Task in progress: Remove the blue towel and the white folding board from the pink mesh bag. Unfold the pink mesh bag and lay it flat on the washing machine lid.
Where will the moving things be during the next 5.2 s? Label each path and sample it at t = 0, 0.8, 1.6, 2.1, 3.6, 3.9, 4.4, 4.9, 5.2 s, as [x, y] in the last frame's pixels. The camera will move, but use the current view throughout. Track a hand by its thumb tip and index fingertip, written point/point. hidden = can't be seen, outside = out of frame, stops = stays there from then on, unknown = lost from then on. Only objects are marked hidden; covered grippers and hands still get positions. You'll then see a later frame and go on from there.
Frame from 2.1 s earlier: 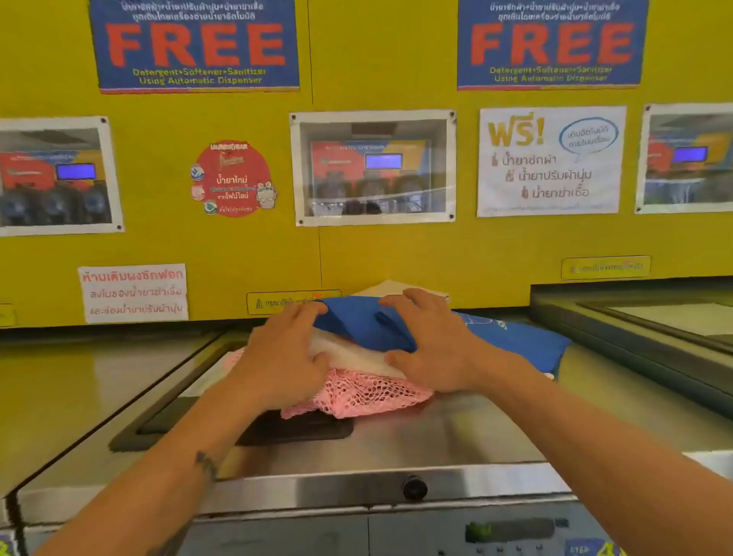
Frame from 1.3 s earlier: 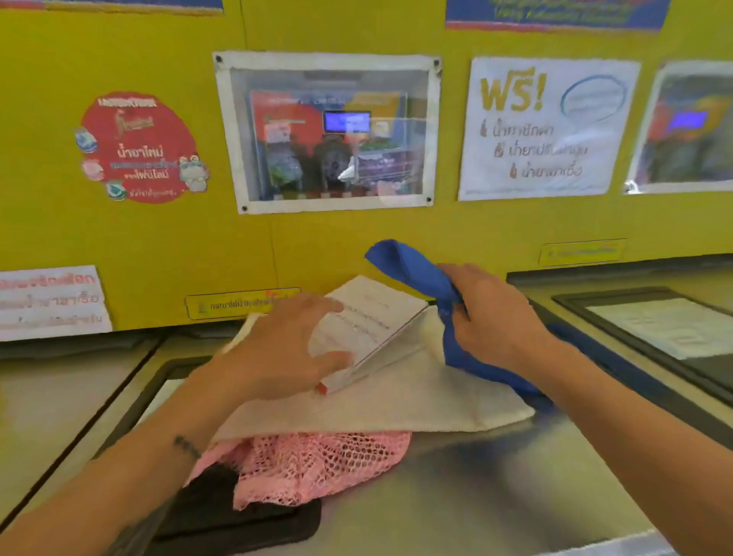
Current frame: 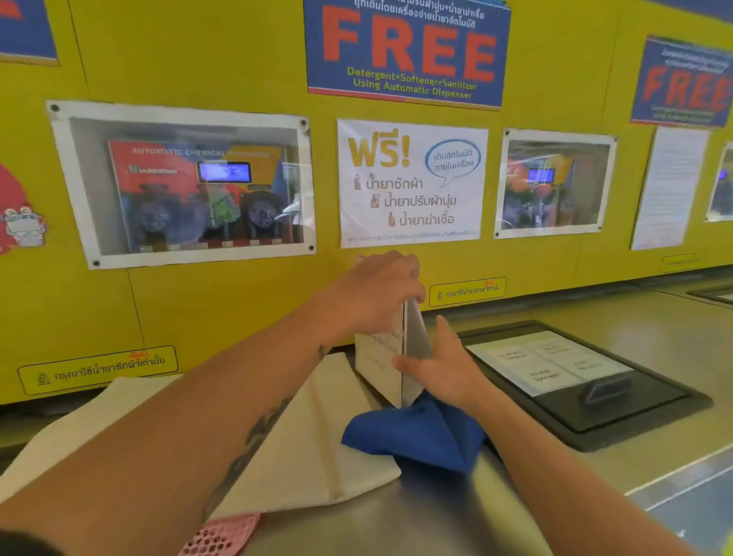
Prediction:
white folding sign board: [389, 350] [385, 322] [284, 325] stops
cream canvas bag: [292, 447] [292, 447] [223, 442] [276, 348] [342, 390] stops
pink mesh bag: outside outside outside [181, 453] [34, 451] outside outside outside outside
left hand: [392, 297]/[424, 287] [327, 362]/[338, 350] [133, 471]/[161, 418] [218, 310]/[236, 303] outside/[24, 347] outside outside outside outside
right hand: [385, 361]/[427, 322] [383, 355]/[426, 298] [243, 484]/[241, 461] [237, 408]/[273, 337] [182, 426]/[169, 417] [72, 422]/[90, 382] [106, 486]/[96, 419] [59, 479]/[44, 404] [72, 395]/[70, 403]

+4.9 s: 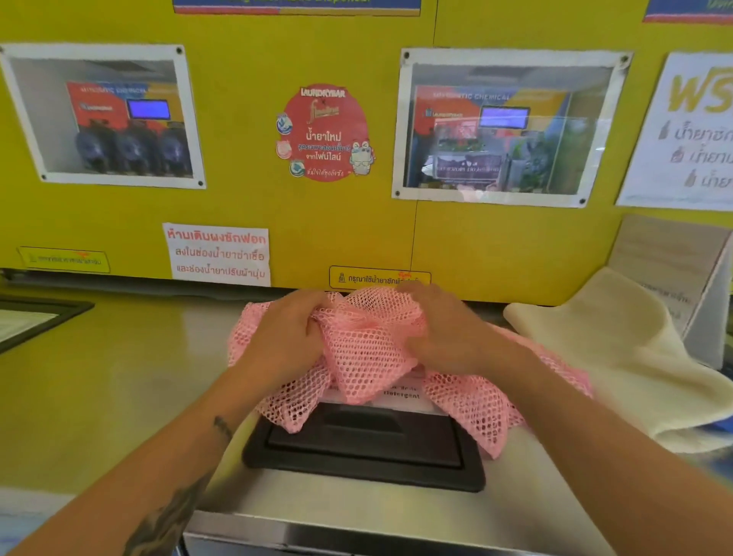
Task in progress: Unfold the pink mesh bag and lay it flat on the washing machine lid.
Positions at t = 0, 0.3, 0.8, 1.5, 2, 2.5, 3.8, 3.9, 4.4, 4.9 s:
pink mesh bag: [349, 344] [319, 330] [222, 379] [163, 371] [156, 355] [133, 358] [71, 415] [69, 414] [114, 425] [129, 426]
left hand: [308, 315]/[332, 303] [214, 280]/[237, 264] [8, 306]/[10, 281] [59, 270]/[66, 253] [63, 351]/[77, 339] [46, 413]/[53, 414] [76, 361]/[78, 346] [67, 359]/[77, 345] [22, 364]/[24, 355] [136, 350]/[145, 335]
right hand: [414, 347]/[394, 293] [407, 291]/[409, 296] [316, 324]/[326, 328] [200, 304]/[195, 288] [220, 346]/[220, 315] [155, 382]/[139, 356] [214, 350]/[207, 342] [177, 371]/[154, 372] [244, 347]/[239, 359] [237, 353]/[239, 336]

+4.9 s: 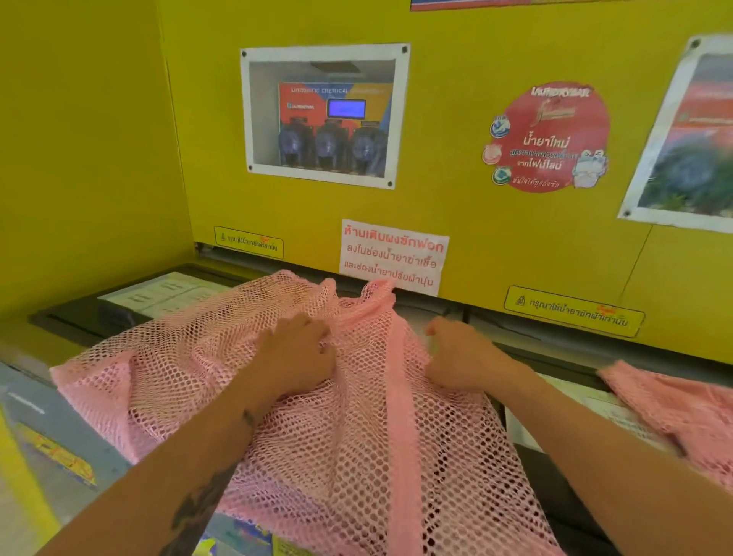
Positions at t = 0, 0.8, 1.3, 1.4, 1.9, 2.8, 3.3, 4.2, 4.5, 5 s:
pink mesh bag: [321, 418] [299, 401] [300, 401] [302, 401] [289, 410] [301, 408] [317, 410] [309, 398] [352, 409] [679, 451]
pink mesh bag: [681, 410] [681, 410] [681, 410] [681, 410] [681, 410] [681, 410] [681, 410] [681, 410] [681, 410] outside
left hand: [331, 344]/[332, 329] [349, 332]/[350, 338] [337, 339]/[349, 331] [338, 339]/[352, 326] [339, 342]/[357, 338] [370, 353]/[376, 336] [355, 338]/[359, 320] [323, 335]/[306, 314] [412, 330]/[400, 302] outside/[700, 377]
right hand: [429, 368]/[422, 348] [378, 347]/[367, 344] [403, 303]/[399, 311] [392, 324]/[392, 319] [464, 330]/[472, 333] [479, 311]/[473, 304] [438, 354]/[454, 336] [450, 353]/[464, 333] [570, 361]/[555, 332] outside/[721, 374]

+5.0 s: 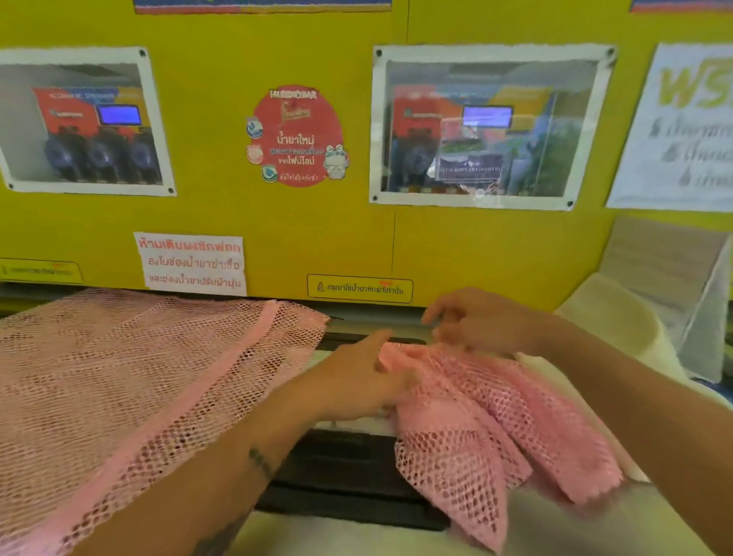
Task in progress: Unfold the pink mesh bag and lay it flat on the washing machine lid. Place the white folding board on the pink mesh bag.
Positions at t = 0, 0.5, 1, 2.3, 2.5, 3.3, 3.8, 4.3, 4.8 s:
pink mesh bag: [487, 424] [525, 351] [482, 377] [482, 435] [444, 434] [419, 382] [446, 414] [560, 416] [566, 418]
left hand: [432, 377]/[406, 328] [361, 314]/[382, 279] [356, 388]/[336, 354] [330, 328]/[329, 332] [374, 388]/[351, 367] [308, 301]/[316, 273] [428, 318]/[447, 304] [424, 328]/[417, 333] [419, 315]/[426, 301]
right hand: [436, 334]/[423, 322] [486, 314]/[467, 311] [422, 349]/[400, 312] [434, 331]/[413, 329] [436, 360]/[403, 333] [385, 256]/[380, 253] [541, 273]/[531, 278] [566, 357]/[547, 371] [538, 335]/[517, 324]

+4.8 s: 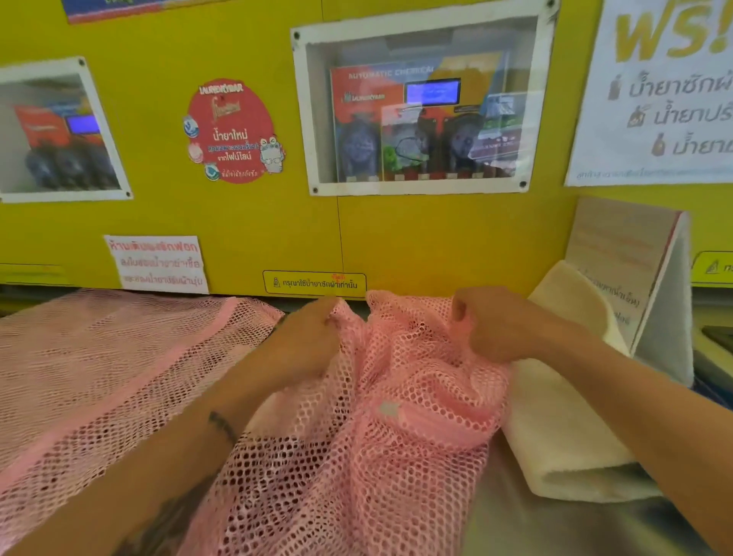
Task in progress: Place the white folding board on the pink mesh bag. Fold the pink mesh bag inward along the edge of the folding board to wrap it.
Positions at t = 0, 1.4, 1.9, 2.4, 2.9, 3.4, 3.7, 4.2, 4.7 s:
pink mesh bag: [372, 436] [58, 367] [2, 379] [73, 384] [86, 391] [118, 382] [94, 384] [89, 392] [112, 388]
left hand: [333, 313]/[349, 297] [10, 380]/[36, 369] outside outside [119, 312]/[146, 291] [111, 290]/[122, 280] [89, 299]/[108, 291] [113, 326]/[131, 325] [152, 356]/[184, 343]
right hand: [472, 332]/[454, 319] [110, 391]/[124, 349] [32, 448]/[37, 432] [202, 337]/[215, 305] [200, 304]/[208, 287] [225, 324]/[238, 297] [220, 304]/[214, 308] [232, 303]/[239, 308] [216, 302]/[210, 289]

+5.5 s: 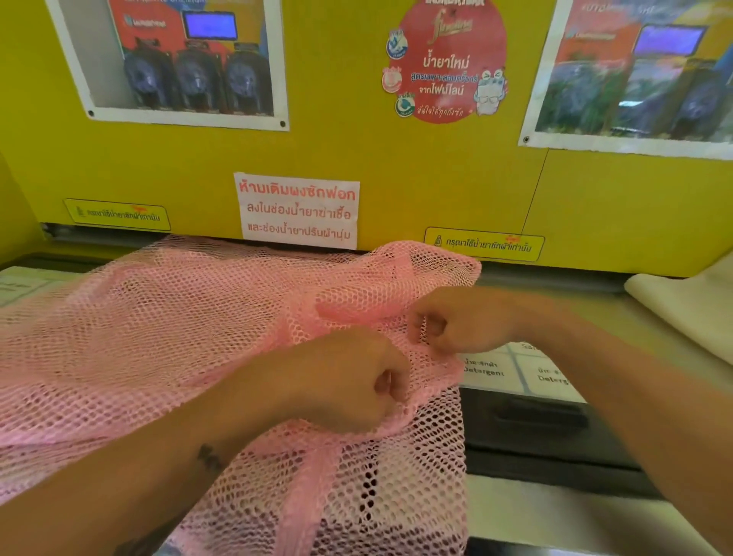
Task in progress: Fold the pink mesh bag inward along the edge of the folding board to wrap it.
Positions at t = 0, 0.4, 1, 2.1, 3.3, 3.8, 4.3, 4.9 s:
pink mesh bag: [263, 332] [280, 357] [351, 404] [225, 351] [158, 369] [187, 358] [180, 360] [247, 367]
left hand: [406, 407]/[409, 400] [349, 456]/[357, 470] [417, 507]/[435, 510] [37, 345]/[19, 334] outside [122, 291]/[126, 274] [123, 289]/[128, 271] [128, 281]/[139, 264]
right hand: [433, 349]/[414, 344] [480, 387]/[447, 365] [479, 445]/[466, 444] [180, 261]/[159, 250] [179, 264]/[181, 255] [175, 258]/[175, 264] [160, 261]/[172, 261] [298, 287]/[286, 274]

